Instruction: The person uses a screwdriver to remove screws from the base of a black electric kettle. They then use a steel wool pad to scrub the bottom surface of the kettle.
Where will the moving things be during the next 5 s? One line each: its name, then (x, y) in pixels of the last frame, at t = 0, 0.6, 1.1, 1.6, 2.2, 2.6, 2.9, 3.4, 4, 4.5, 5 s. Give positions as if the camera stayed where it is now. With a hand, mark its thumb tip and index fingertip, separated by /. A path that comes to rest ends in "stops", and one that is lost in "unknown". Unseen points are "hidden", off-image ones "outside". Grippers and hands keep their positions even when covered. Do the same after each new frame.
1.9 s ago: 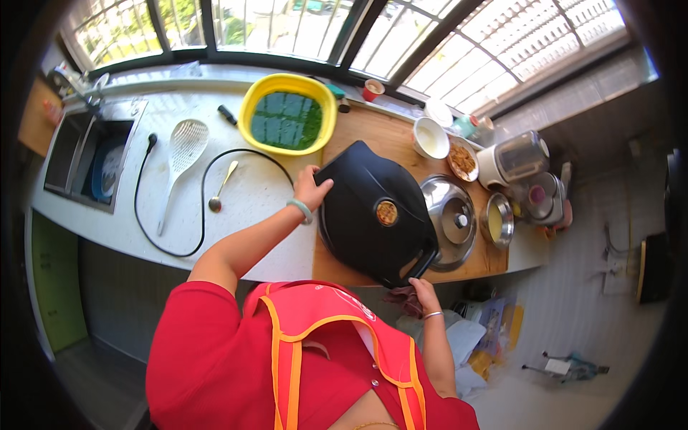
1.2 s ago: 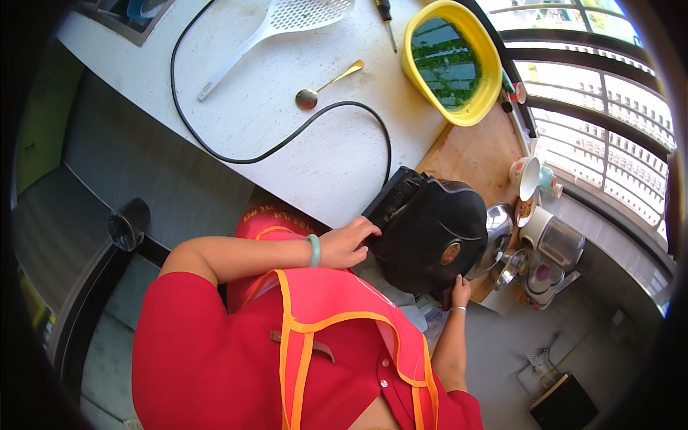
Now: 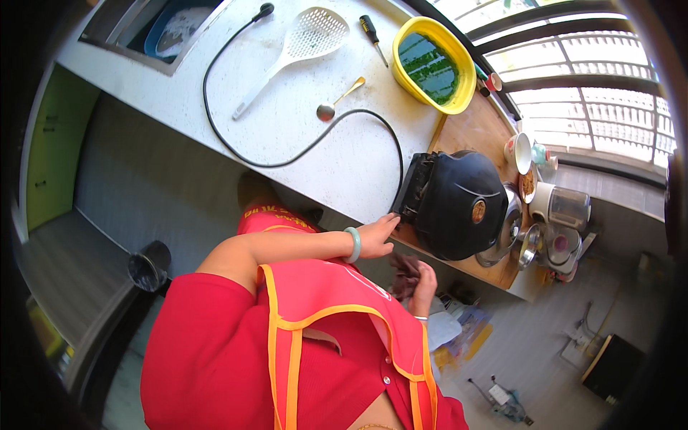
black power cord: (287, 162) (287, 162) (258, 137) (220, 149) stops
brown cloth: (404, 275) (337, 214) (354, 214) (372, 123) stops
black and yellow screwdriver: (374, 39) (374, 39) (374, 39) (374, 39) (374, 39) (374, 39) (374, 39) (368, 44) (372, 168) (386, 225) (392, 223)
left hand: (390, 247)/(398, 216) (304, 148)/(327, 127) (233, 133)/(258, 140) (257, 134)/(269, 131) (293, 131)/(309, 124) (291, 146)/(303, 140) (333, 81)/(350, 68) (360, 37)/(366, 37) (348, 183)/(364, 167) (383, 194)/(399, 173) (414, 180)/(426, 159)
right hand: (422, 266)/(418, 261) (358, 206)/(353, 202) (376, 205)/(376, 204) (386, 127)/(397, 126) (313, 126)/(320, 129) (301, 152)/(304, 158) (328, 141)/(336, 136) (312, 186)/(314, 179) (364, 172)/(357, 166) (386, 223)/(385, 220) (394, 228)/(396, 224)

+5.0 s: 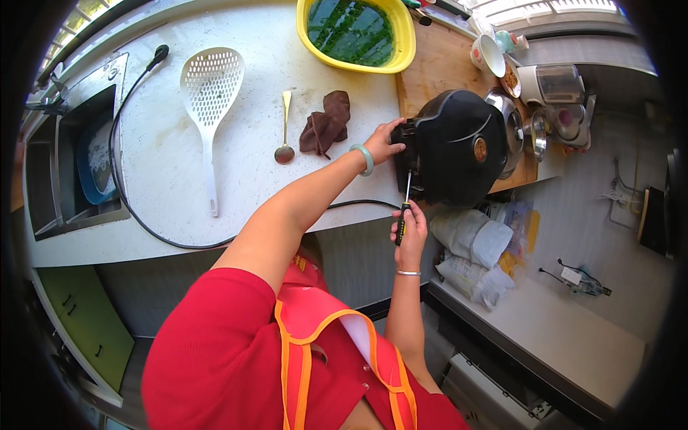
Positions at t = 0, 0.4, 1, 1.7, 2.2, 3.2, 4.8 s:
black and yellow screwdriver: (404, 209) (402, 199) (402, 197) (397, 194) (404, 176) (383, 159) (387, 165)
left hand: (402, 149)/(402, 121) (405, 156)/(403, 123) (402, 147)/(402, 121) (402, 144)/(404, 123) (403, 141)/(406, 124) (392, 133)/(407, 130) (381, 121)/(405, 135)
right hand: (408, 210)/(408, 202) (411, 202)/(410, 194) (411, 199)/(410, 190) (406, 197)/(403, 188) (411, 177)/(412, 166) (394, 155)/(391, 149) (399, 164)/(388, 165)

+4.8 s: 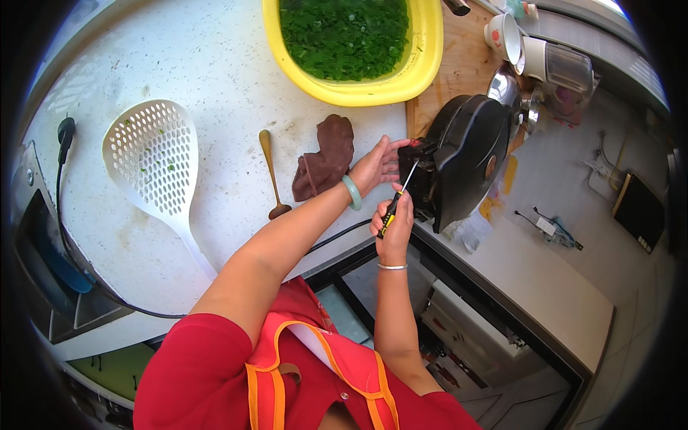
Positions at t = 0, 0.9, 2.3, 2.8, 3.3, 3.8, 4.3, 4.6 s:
black and yellow screwdriver: (397, 198) (366, 230) (391, 201) (410, 189) (419, 197) (416, 197) (408, 190) (413, 191)
left hand: (385, 133)/(410, 142) (361, 184)/(368, 178) (392, 237)/(387, 195) (407, 236)/(413, 194) (421, 253)/(423, 214) (416, 250)/(422, 214) (403, 235)/(409, 199) (414, 235)/(421, 202)
right hand: (409, 193)/(393, 186) (378, 226)/(355, 221) (402, 195)/(384, 192) (423, 181)/(405, 179) (425, 189)/(410, 188) (424, 185)/(409, 185) (421, 178)/(406, 178) (422, 180)/(410, 183)

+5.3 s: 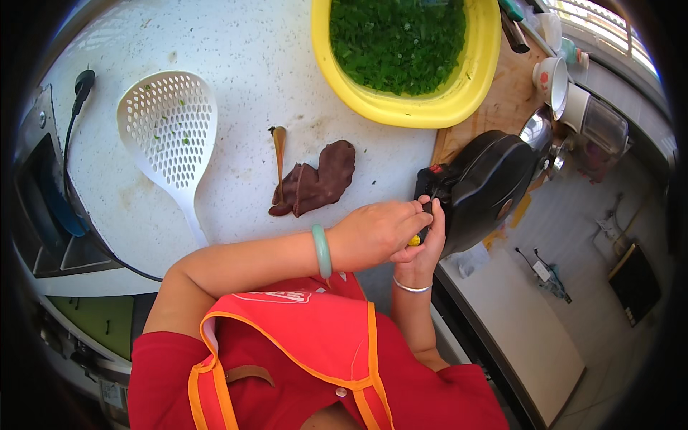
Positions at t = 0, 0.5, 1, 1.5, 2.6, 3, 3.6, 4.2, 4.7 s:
black and yellow screwdriver: (427, 211) (421, 212) (418, 236) (416, 211) (389, 215) (384, 219) (393, 220) (423, 240) (420, 241)
left hand: (416, 248)/(430, 218) (404, 250)/(423, 221) (407, 257)/(422, 228) (396, 246)/(420, 215) (368, 234)/(383, 208) (362, 239)/(378, 214) (375, 241)/(390, 213) (418, 292)/(432, 249) (406, 288)/(426, 248)
right hand: (438, 200)/(426, 202) (438, 204)/(422, 201) (425, 207)/(410, 206) (432, 206)/(417, 204) (402, 208)/(391, 207) (399, 211)/(387, 211) (407, 212)/(394, 212) (428, 222)/(417, 223) (427, 223)/(417, 226)

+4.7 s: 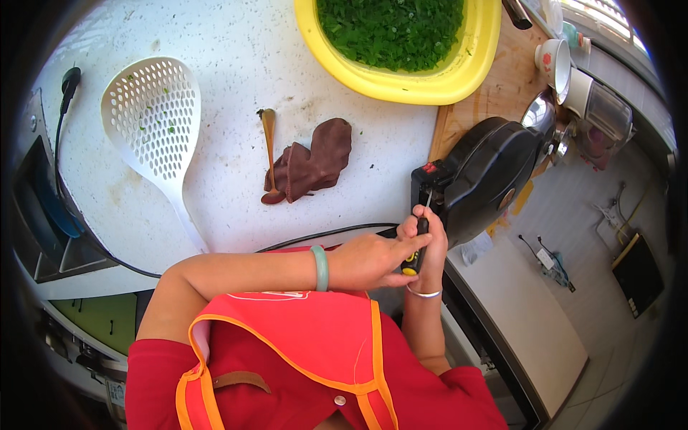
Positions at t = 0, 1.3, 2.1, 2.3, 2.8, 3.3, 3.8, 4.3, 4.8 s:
brown cloth: (312, 162) (312, 162) (298, 153) (251, 144) stops
black and yellow screwdriver: (421, 228) (393, 263) (413, 233) (413, 236) (381, 217) (390, 209) (403, 200) (418, 189) (398, 198)
gold spoon: (270, 157) (270, 157) (270, 157) (204, 125) (209, 94) stops
left hand: (408, 278)/(428, 235) (378, 218)/(384, 214) (330, 173)/(330, 151) (303, 173)/(306, 156) (378, 235)/(384, 210) (383, 221)/(393, 204) (413, 195)/(412, 192) (403, 194)/(404, 184) (382, 208)/(391, 195)
right hand: (429, 209)/(418, 212) (397, 238)/(390, 253) (410, 232)/(404, 229) (412, 228)/(402, 233) (407, 224)/(399, 224) (443, 200)/(450, 179) stops

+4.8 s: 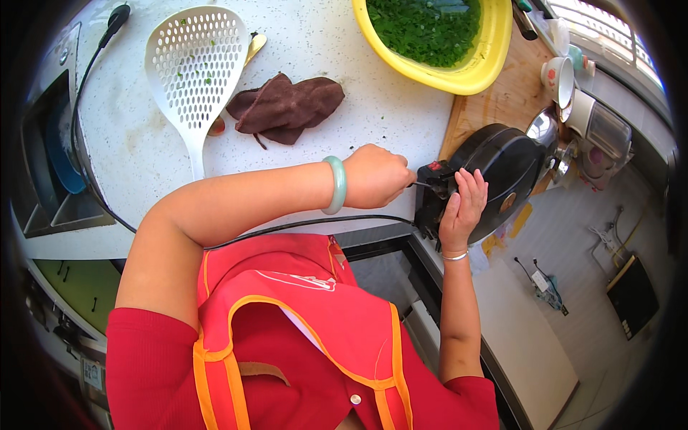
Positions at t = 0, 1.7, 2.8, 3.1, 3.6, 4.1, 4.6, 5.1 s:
black and yellow screwdriver: (412, 183) (404, 196) (404, 186) (408, 194) (408, 198) (408, 193) (409, 191) (389, 187)
left hand: (395, 191)/(405, 180) (384, 219)/(403, 196) (379, 204)/(404, 189) (377, 213)/(405, 195) (398, 205)/(416, 191) (398, 207)/(417, 191) (399, 206)/(421, 190) (379, 206)/(402, 186)

